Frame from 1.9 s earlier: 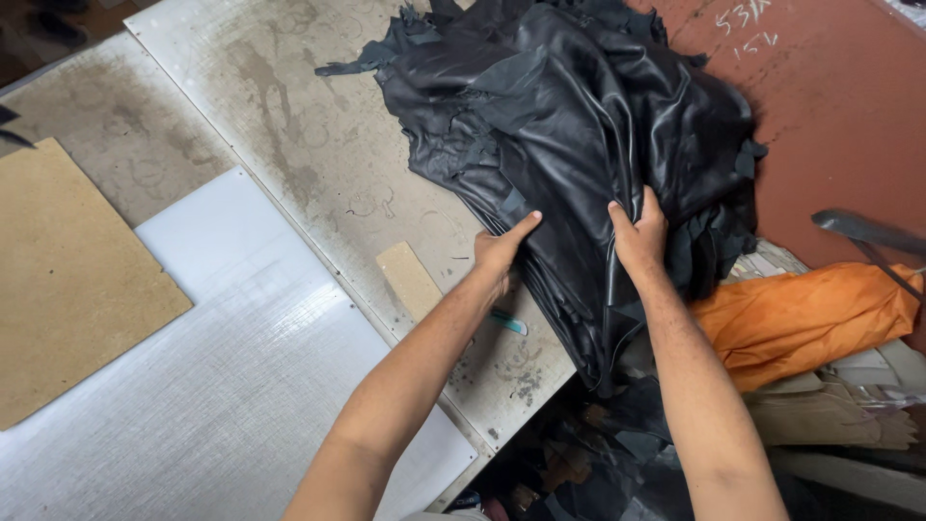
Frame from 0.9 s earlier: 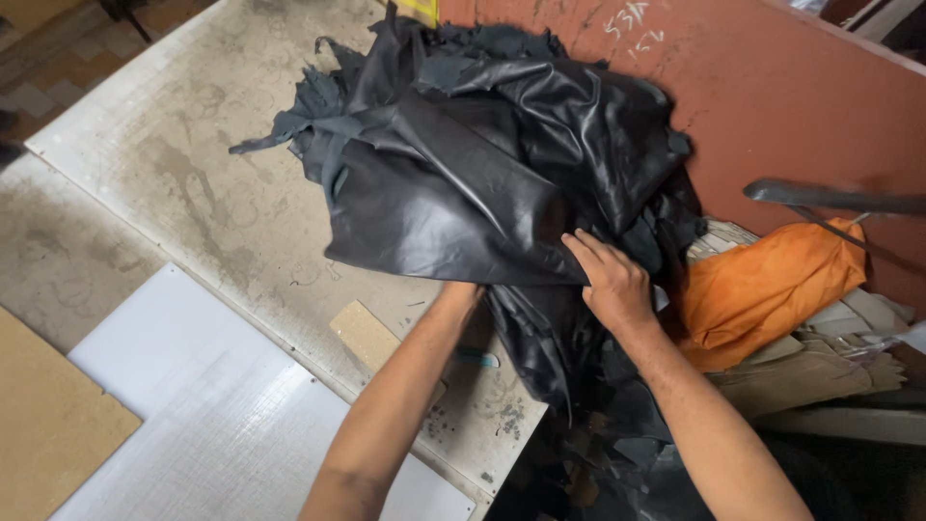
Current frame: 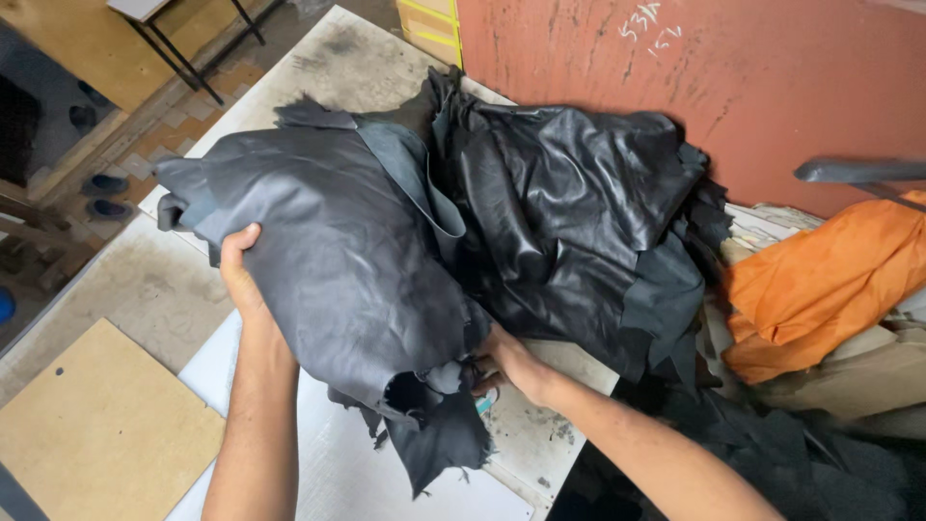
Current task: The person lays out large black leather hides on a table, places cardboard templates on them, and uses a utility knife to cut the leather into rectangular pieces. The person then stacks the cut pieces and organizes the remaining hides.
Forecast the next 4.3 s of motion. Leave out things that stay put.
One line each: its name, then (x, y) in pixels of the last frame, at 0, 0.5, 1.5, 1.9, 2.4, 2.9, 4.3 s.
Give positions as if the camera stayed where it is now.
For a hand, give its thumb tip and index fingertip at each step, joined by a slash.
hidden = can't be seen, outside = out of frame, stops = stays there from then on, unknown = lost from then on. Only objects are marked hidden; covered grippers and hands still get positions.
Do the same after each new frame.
large stack of black leather hides: (586, 232) (586, 232) (593, 189) (598, 188) (611, 183) (607, 188) (580, 174)
small bundle of black leather hides: (340, 268) (336, 267) (364, 267) (360, 262) (359, 262) (354, 264) (346, 268)
left hand: (252, 231)/(279, 204) (274, 234)/(291, 228) (307, 295)/(335, 286) (313, 297)/(334, 288) (303, 308)/(324, 297) (308, 313)/(331, 302) (316, 318)/(322, 305)
right hand: (483, 326)/(469, 325) (406, 315)/(383, 303) (438, 53)/(434, 64) (448, 73)/(440, 81) (440, 109)/(442, 111) (434, 51)/(438, 55) (422, 108)/(445, 72)

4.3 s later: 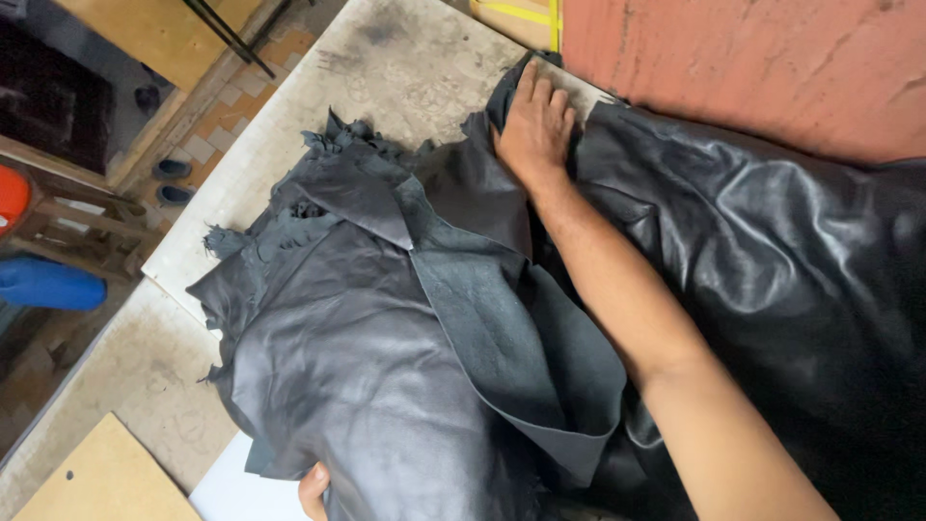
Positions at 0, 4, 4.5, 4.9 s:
large stack of black leather hides: (767, 275) (755, 362) stops
small bundle of black leather hides: (383, 355) (356, 422) stops

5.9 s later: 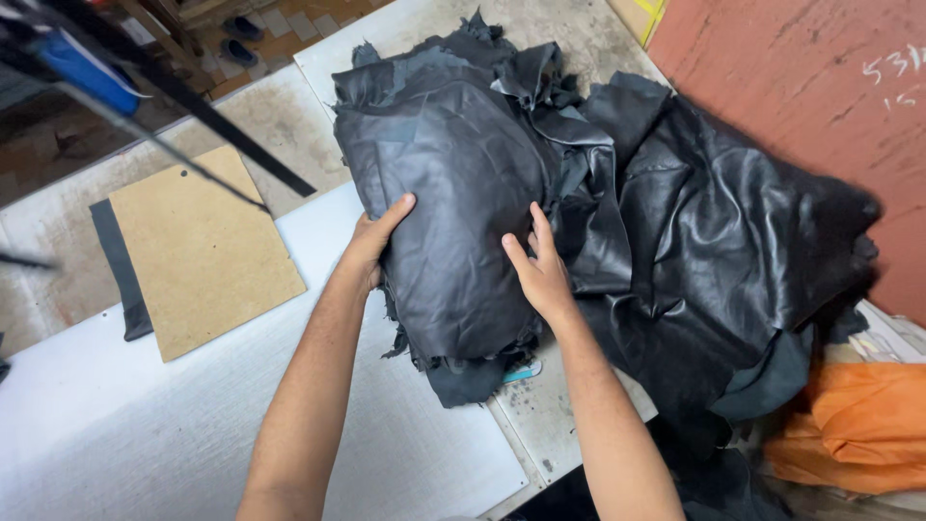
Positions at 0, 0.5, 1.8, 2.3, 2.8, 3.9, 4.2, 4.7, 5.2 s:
large stack of black leather hides: (716, 253) (716, 253) (907, 386) (690, 241) (686, 224) (568, 268) stops
small bundle of black leather hides: (449, 224) (452, 215) (417, 193) (417, 193) (417, 193) (226, 447) (142, 514) outside outside
left hand: (409, 199)/(403, 200) (413, 170)/(410, 158) (915, 340)/outside (572, 350)/(642, 297) (586, 272)/(638, 238) (194, 472)/(167, 460) (214, 444)/(198, 439) (246, 425)/(240, 410) outside
right hand: (507, 238)/(533, 202) (498, 243)/(529, 200) outside (814, 348)/(868, 317) (723, 331)/(778, 313) (390, 468)/(378, 446) (283, 503)/(282, 441) (317, 464)/(330, 421) (534, 498)/(542, 440)

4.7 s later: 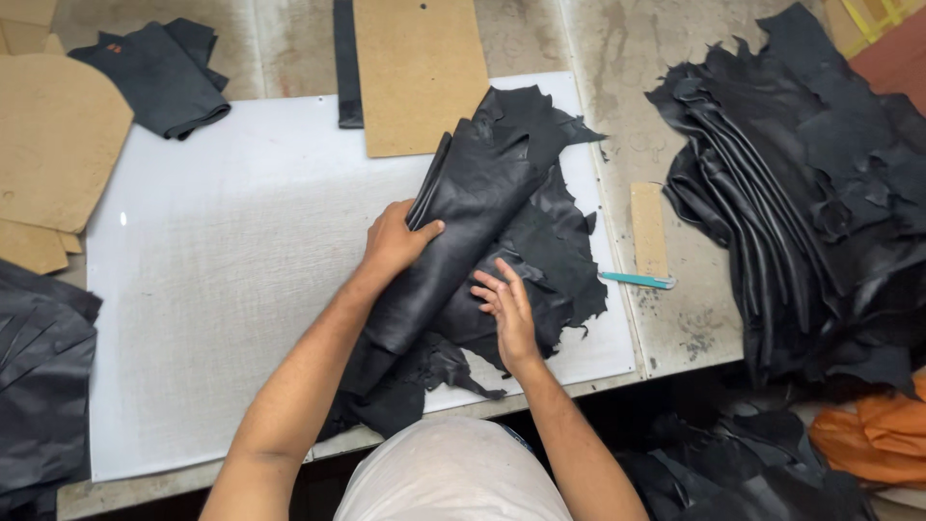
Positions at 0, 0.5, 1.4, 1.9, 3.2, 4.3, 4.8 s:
large stack of black leather hides: (803, 203) (803, 203) (866, 208) (869, 203) (674, 211) stops
small bundle of black leather hides: (470, 246) (773, 257) (870, 137) (864, 138) hidden hidden hidden
partly cut black leather hide: hidden hidden hidden hidden (324, 285) (340, 219) (373, 232)
left hand: (450, 231)/(438, 220) (665, 386)/(729, 388) (752, 235)/(757, 261) (757, 272)/(773, 257) (319, 321)/(305, 287) outside (111, 317)/(113, 324)
right hand: (494, 285)/(499, 261) (731, 341)/(726, 313) (799, 240)/(829, 223) (803, 249)/(804, 244) (465, 302)/(467, 290) (503, 172)/(491, 163) (577, 328)/(577, 311)

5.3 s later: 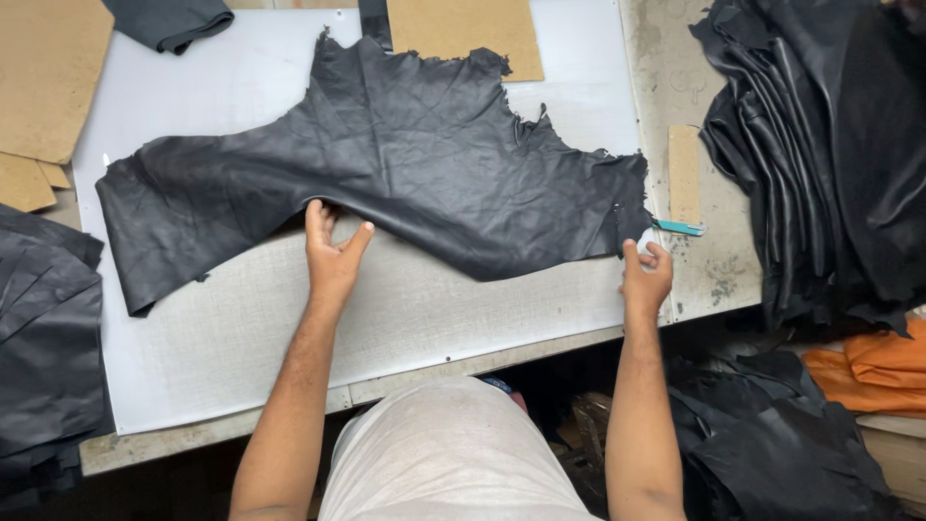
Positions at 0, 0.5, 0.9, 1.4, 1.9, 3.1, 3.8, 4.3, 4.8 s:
partly cut black leather hide: (405, 166) (401, 196) (428, 207) (407, 208) (401, 204) (410, 216) (360, 207) (352, 206) (331, 211)
left hand: (365, 224)/(316, 199) (357, 268)/(328, 259) (220, 284)/(200, 292) (130, 283)/(114, 287) (351, 228)/(351, 208) (446, 167)/(441, 128) (169, 189)/(140, 148) (163, 229)/(146, 207) (44, 236)/(18, 217)
right hand: (630, 244)/(648, 244) (619, 267)/(637, 254) (642, 271)/(663, 260) (636, 272)/(646, 260) (374, 348)/(369, 278) (485, 179)/(516, 140) (360, 267)/(378, 201) (290, 259)/(273, 216) (263, 270)/(250, 206)

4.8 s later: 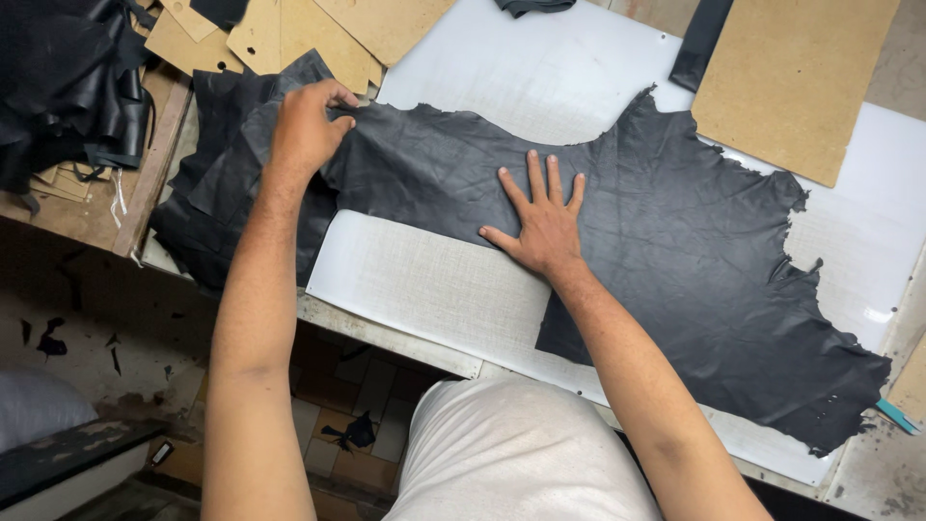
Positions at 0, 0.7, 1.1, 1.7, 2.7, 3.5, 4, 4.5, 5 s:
partly cut black leather hide: (622, 232) (634, 240) (634, 240) (634, 240) (634, 240) (634, 240) (634, 240) (670, 270) (836, 346)
rectangular cardboard template: (796, 80) (800, 71) (760, 95) (668, 286) (665, 263) (655, 271) (741, 224) (791, 86) (791, 86)
left hand: (356, 124)/(351, 102) (504, 232)/(499, 185) (503, 233)/(497, 187) (507, 253)/(516, 231) (546, 358)/(544, 317) (545, 361)/(542, 319) (621, 272)/(622, 245) (605, 151)/(583, 126) (772, 275)/(747, 232)
right hand: (482, 232)/(500, 174) (771, 169)/(827, 146) (839, 123)/(832, 121) (711, 377)/(728, 349) (689, 390)/(719, 352) (683, 349)/(702, 317) (752, 375)/(766, 336) (787, 426)/(782, 405) (699, 364)/(749, 293)

